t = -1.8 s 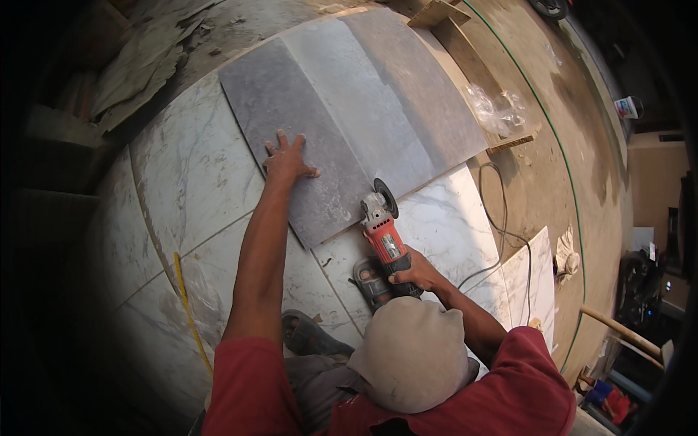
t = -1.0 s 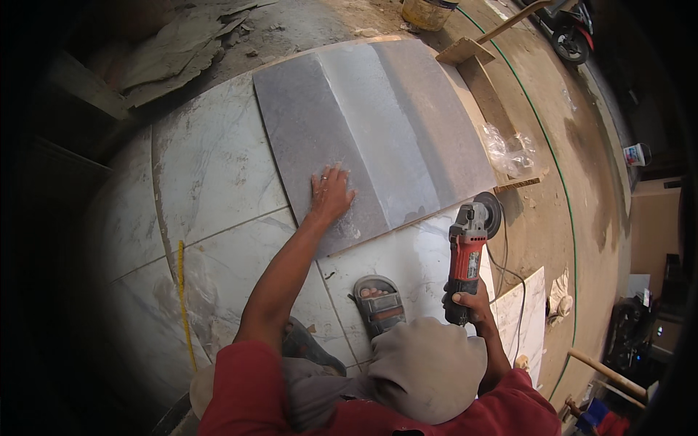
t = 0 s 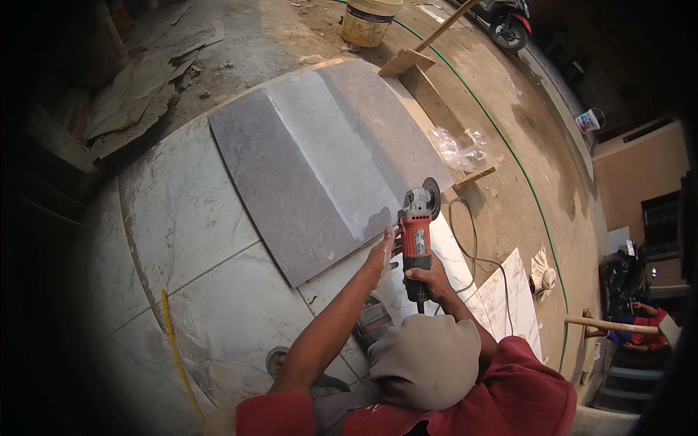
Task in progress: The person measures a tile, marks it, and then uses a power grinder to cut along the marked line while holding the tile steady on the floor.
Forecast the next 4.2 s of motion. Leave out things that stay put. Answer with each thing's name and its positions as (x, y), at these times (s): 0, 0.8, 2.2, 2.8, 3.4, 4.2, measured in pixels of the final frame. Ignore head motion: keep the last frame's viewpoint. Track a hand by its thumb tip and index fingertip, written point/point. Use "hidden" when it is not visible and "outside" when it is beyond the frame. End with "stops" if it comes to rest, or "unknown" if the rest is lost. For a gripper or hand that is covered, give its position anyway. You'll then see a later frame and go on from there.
red angle grinder: (417, 234) (444, 277) (455, 269) stops
narrow gray tile strip: (278, 185) (278, 185) (268, 183) (262, 196) (241, 219) (136, 263)
left hand: (390, 223)/(401, 229) (259, 227)/(233, 219) (264, 235)/(253, 233) (237, 245)/(236, 257) (210, 272)/(224, 282) (160, 316)/(171, 305)
right hand: (410, 274)/(411, 255) (430, 302)/(454, 289) (315, 214)/(318, 196) (304, 238)/(300, 221) (288, 245)/(286, 231) (185, 236)/(187, 231)

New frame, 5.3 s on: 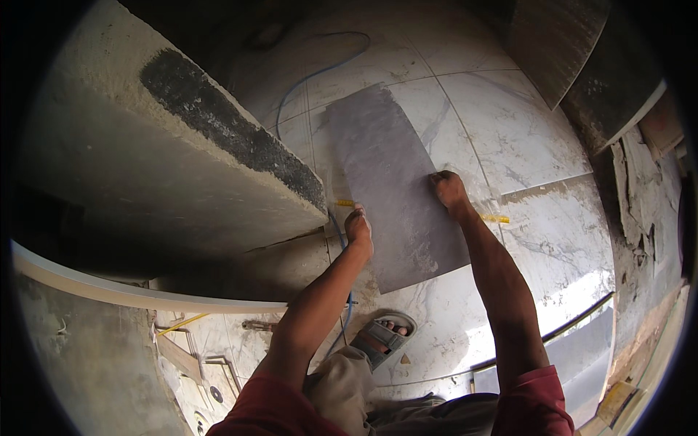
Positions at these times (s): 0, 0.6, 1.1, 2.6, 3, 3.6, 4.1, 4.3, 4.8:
narrow gray tile strip: (393, 187) (393, 152) (383, 147) (366, 120) (385, 116) (376, 122) stops
large gray tile: (573, 360) (573, 360) (573, 360) (573, 360) (573, 360) (553, 407) (552, 401) (552, 403) (551, 426)
left hand: (360, 206)/(364, 206) (360, 167)/(366, 176) (350, 160)/(358, 169) (362, 142)/(352, 144) (393, 113)/(380, 112) (519, 345)/(518, 326) (520, 337)/(509, 333) (521, 338)/(511, 331) (542, 345)/(533, 346)
right hand: (434, 176)/(437, 176) (447, 182)/(444, 177) (435, 163)/(429, 164) (484, 397)/(484, 390) (471, 421)/(472, 415) outside outside outside outside

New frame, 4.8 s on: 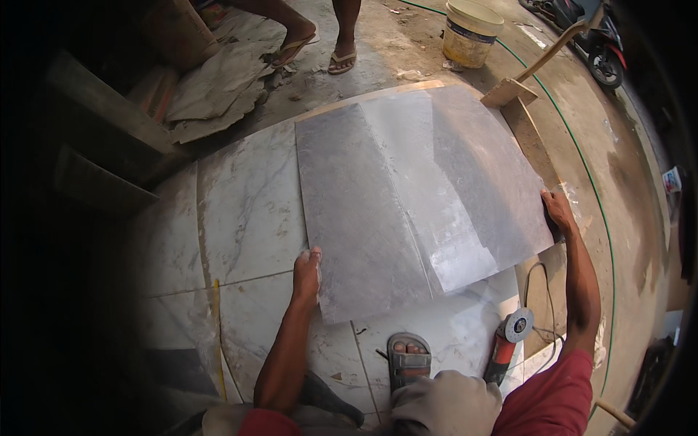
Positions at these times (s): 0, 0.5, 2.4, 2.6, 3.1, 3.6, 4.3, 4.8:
large gray tile: (425, 196) (434, 179) (344, 125) (343, 122) (360, 175) (429, 72) outside hidden
left hand: (316, 248)/(322, 256) (286, 208)/(303, 215) (338, 15)/(334, 31) (336, 17)/(333, 32) outside/(341, 1) (568, 358)/(486, 224) outside/(465, 316) unknown
right hand: (544, 189)/(548, 201) (565, 149)/(582, 165) outside (353, 432)/outside (392, 430)/outside (551, 348)/(550, 304) outside unknown

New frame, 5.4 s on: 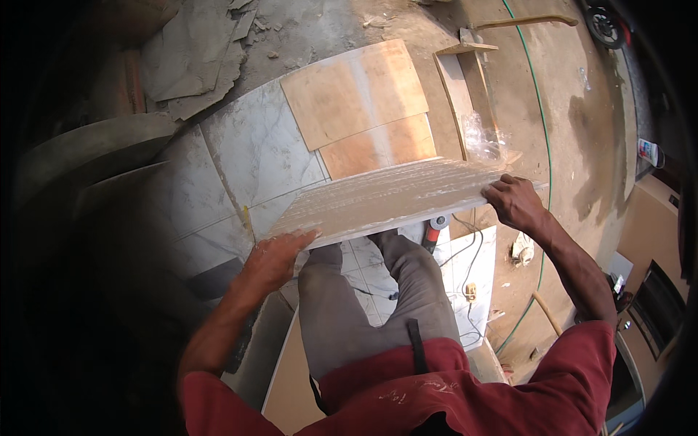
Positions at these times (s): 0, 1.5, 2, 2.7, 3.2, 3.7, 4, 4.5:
large gray tile: (387, 198) (348, 118) (353, 125) (357, 127) (364, 131) (361, 128) (367, 128) (359, 128)
left hand: (291, 253)/(315, 230) (262, 194)/(255, 182) (265, 131)/(272, 135) (281, 140)/(288, 145) (285, 138)/(282, 146) (287, 146)/(288, 153) (293, 143)/(293, 148) (286, 143)/(287, 147)
right hand: (494, 201)/(488, 194) (474, 137)/(467, 123) (439, 99)/(438, 110) (433, 108)/(438, 118) (429, 108)/(438, 115) (424, 221)/(413, 214) (426, 244)/(423, 238) (439, 135)/(446, 135)

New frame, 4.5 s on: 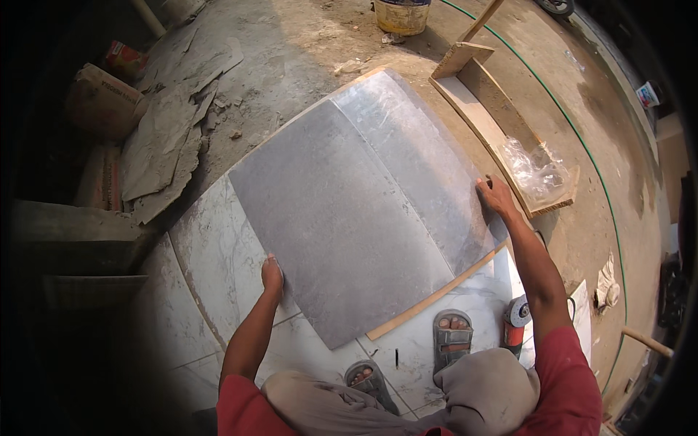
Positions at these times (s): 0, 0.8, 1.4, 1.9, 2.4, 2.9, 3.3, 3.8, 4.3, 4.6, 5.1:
large gray tile: (360, 207) (346, 197) (349, 205) (354, 197) stops
left hand: (269, 254)/(275, 259) (248, 249)/(262, 255) (260, 252)/(271, 258) (277, 332)/(288, 326) (334, 408)/(337, 400) unknown
right hand: (477, 181)/(486, 179) (454, 144)/(465, 158) (460, 149)/(469, 155) (517, 290)/(509, 285) (516, 340)/(508, 336) outside unknown

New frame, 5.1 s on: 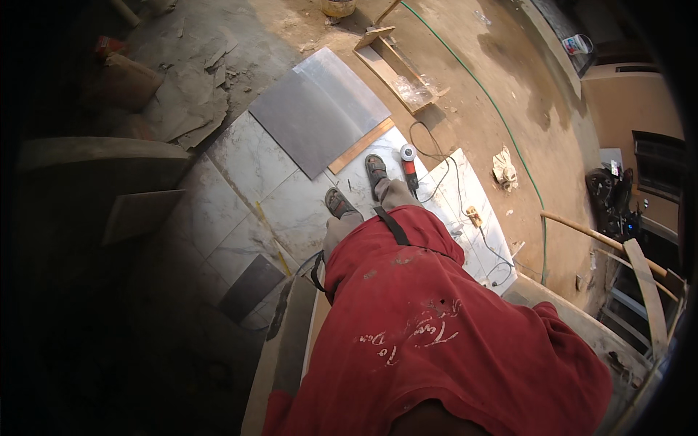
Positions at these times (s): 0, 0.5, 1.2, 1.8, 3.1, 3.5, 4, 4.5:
red angle grinder: (409, 167) (409, 167) (409, 167) (409, 167) (375, 124) (340, 121) (339, 121) (349, 122)
right hand: (459, 289)/(452, 288) (464, 304)/(457, 304) (483, 232)/(482, 235) (470, 251)/(468, 253) (374, 139)/(374, 128) (345, 137)/(346, 127) (342, 138)/(337, 130) (353, 137)/(348, 131)

